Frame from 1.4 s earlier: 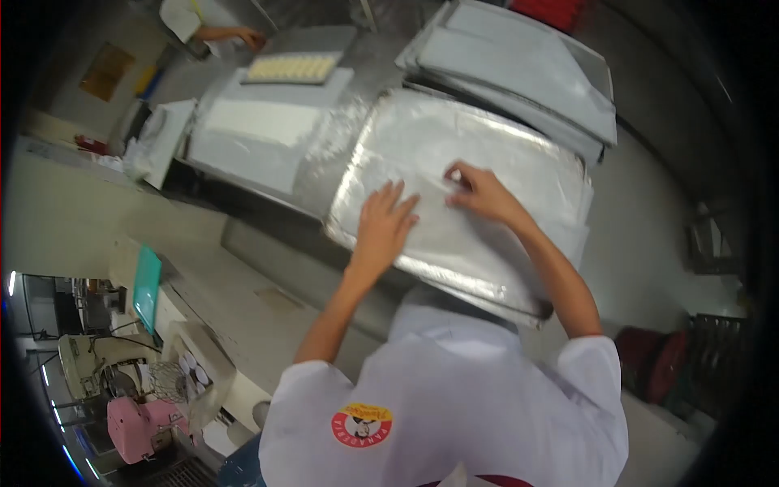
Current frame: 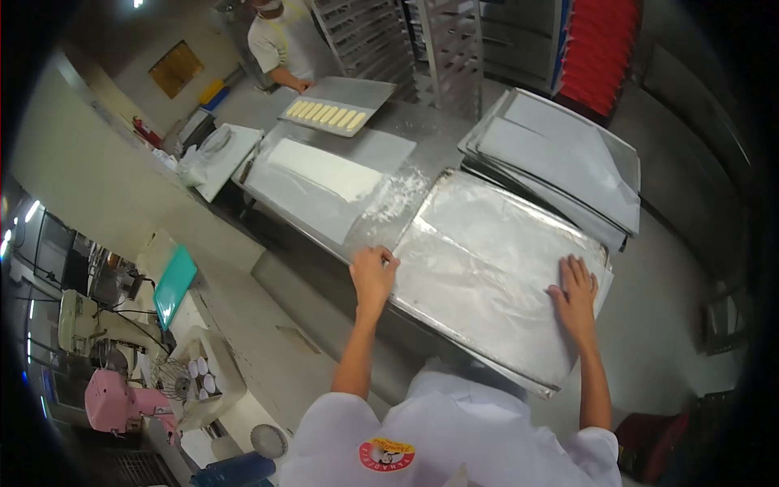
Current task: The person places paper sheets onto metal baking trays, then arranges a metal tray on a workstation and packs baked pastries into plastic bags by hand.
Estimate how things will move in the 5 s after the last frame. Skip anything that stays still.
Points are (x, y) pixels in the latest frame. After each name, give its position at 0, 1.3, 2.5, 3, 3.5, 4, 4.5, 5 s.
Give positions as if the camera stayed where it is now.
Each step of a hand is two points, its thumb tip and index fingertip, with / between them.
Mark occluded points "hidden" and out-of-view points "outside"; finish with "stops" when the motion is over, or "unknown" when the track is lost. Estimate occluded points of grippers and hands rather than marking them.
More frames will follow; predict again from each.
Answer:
left hand: (396, 264)/(388, 259) (490, 345)/(490, 307) (504, 286)/(501, 256) unknown
right hand: (551, 294)/(562, 262) (567, 261)/(575, 246) (592, 252)/(596, 227) unknown

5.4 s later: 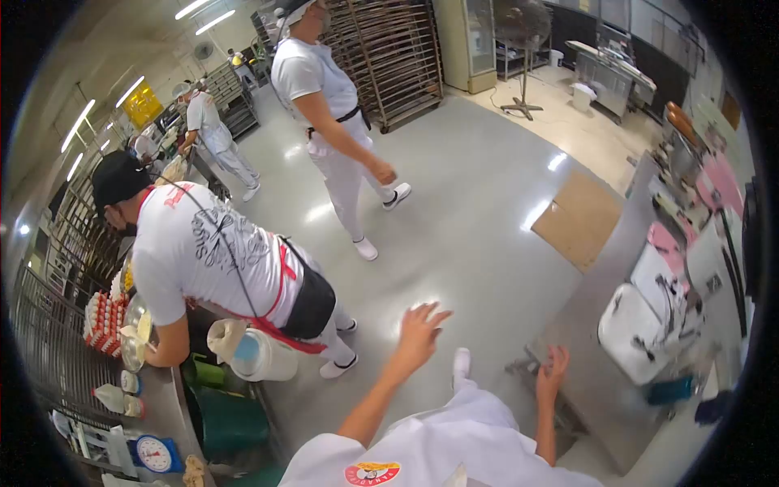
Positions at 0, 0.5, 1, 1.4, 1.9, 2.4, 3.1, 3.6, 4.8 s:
left hand: (435, 330)/(445, 311) (407, 206)/(425, 181) (357, 153)/(359, 151) (309, 150)/(308, 153) (261, 168)/(260, 168) (222, 160)/(222, 161) (183, 192)/(182, 192) (174, 199)/(174, 201) (136, 234)/(137, 238)
right hand: (544, 367)/(549, 346) (443, 198)/(426, 189) (366, 132)/(362, 126) (345, 118)/(345, 115) (279, 124)/(274, 122) (243, 134)/(239, 133) (166, 183)/(165, 183) (139, 222)/(138, 222) (140, 220)/(137, 221)

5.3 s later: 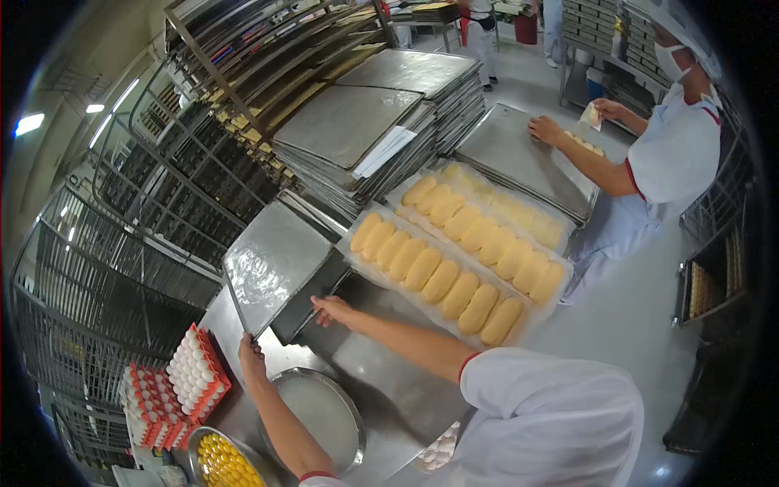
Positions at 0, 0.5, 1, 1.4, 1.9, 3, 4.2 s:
metal baking tray: (275, 262) (268, 271) (307, 397) (448, 458) (482, 445) (475, 442) (418, 392)
metal bowl of clear liquid: (314, 422) (314, 422) (314, 422) (314, 422) (314, 422) (306, 429) (284, 416)
left hand: (244, 332)/(253, 336) (238, 351)/(240, 354) outside outside outside (321, 461)/(317, 456) (300, 447)/(298, 442)
right hand: (310, 296)/(313, 310) (295, 288)/(294, 282) (423, 424)/(402, 410) (528, 477)/(521, 469) (563, 469)/(558, 461) (552, 456)/(547, 453) (488, 413)/(481, 417)

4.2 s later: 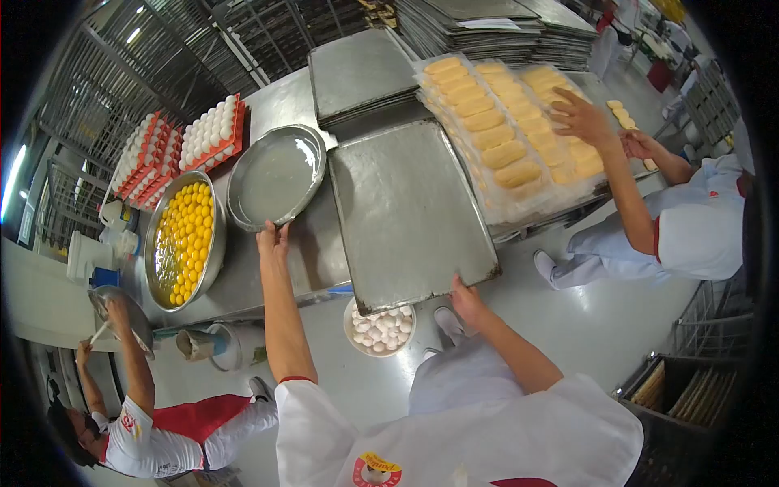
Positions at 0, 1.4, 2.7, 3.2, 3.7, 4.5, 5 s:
paper liner with pastries: (481, 125) (466, 123) (461, 129) (452, 121) (439, 157) (291, 414) (342, 417)
oval yellow pastry: hidden hidden hidden hidden (518, 95) (388, 263) (372, 298)
oval yellow pastry: hidden hidden hidden hidden (510, 111) (432, 224) (390, 280)
oval yellow pastry: hidden hidden hidden hidden hidden (269, 406) (314, 421)
left hand: (269, 218)/(270, 214) (494, 176)/(489, 187) (458, 167)/(464, 162) (471, 145)/(475, 148) (435, 176)/(436, 172) (299, 434)/(265, 429) (321, 439)/(315, 428)
right hand: (455, 277)/(444, 282) (512, 193)/(504, 169) (478, 160)/(473, 137) (476, 158)/(469, 130) (497, 109)/(487, 102) (391, 278)/(382, 253) (395, 295)/(380, 279)

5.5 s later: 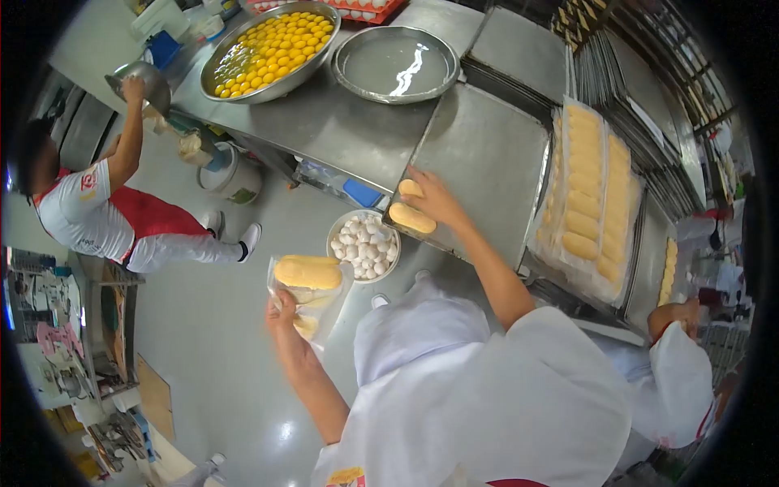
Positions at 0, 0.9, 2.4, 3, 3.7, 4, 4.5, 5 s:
paper liner with pastries: (308, 292) (358, 285) (346, 298) (348, 284) (372, 280) (381, 287) (369, 296) (364, 266)
oval yellow pastry: (307, 273) (358, 265) (419, 186) stops
oval yellow pastry: hidden hidden hidden hidden (375, 260) (390, 265) (421, 166) (423, 173)
left hand: (284, 291)/(283, 282) (333, 269)/(333, 263) (334, 313)/(335, 300) (327, 295)/(329, 274) (360, 266)/(366, 272) (359, 263)/(365, 268) (355, 284)/(363, 276) (348, 271)/(350, 271)
right hand: (407, 199)/(411, 173) (370, 247)/(363, 226) (430, 192)/(427, 176) (349, 268)/(344, 254) (368, 271)/(369, 250) (383, 242)/(378, 242) (422, 167)/(420, 147) (417, 188)/(416, 170)

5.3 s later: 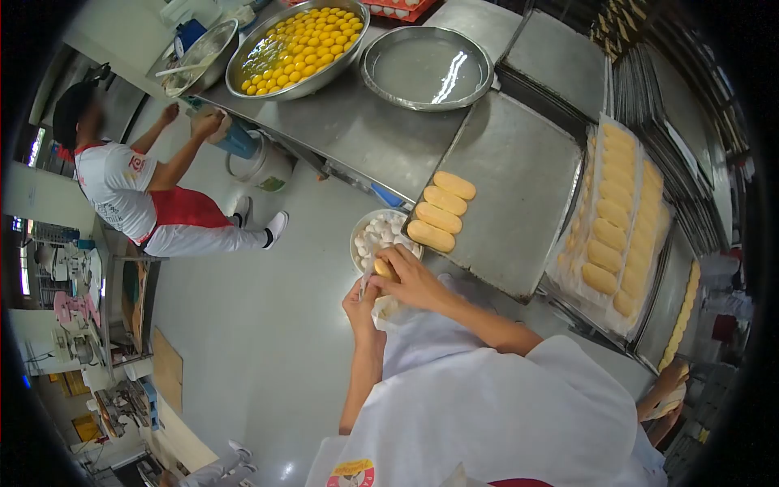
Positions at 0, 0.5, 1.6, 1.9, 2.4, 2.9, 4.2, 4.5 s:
paper liner with pastries: (387, 298) (379, 278) (373, 278) (378, 276) (392, 263) (384, 271) (372, 249) (371, 240)
oval yellow pastry: (383, 268) (453, 204) (461, 168) stops
oval yellow pastry: hidden hidden hidden (372, 262) (436, 194) (468, 143) (480, 154) (480, 154)
left hand: (373, 278)/(378, 273) (356, 284)/(366, 270) (348, 278)/(352, 273) (361, 274)/(360, 272) (379, 264)/(388, 241) (356, 273)/(364, 262) (379, 240)/(372, 223) (360, 243)/(354, 229)
right hand: (377, 280)/(382, 261) (463, 180)/(450, 177) (466, 172)/(468, 156) (373, 280)/(369, 256) (450, 172)/(444, 169) (471, 153)/(469, 137) (476, 126)/(478, 127) (474, 133)/(472, 118)

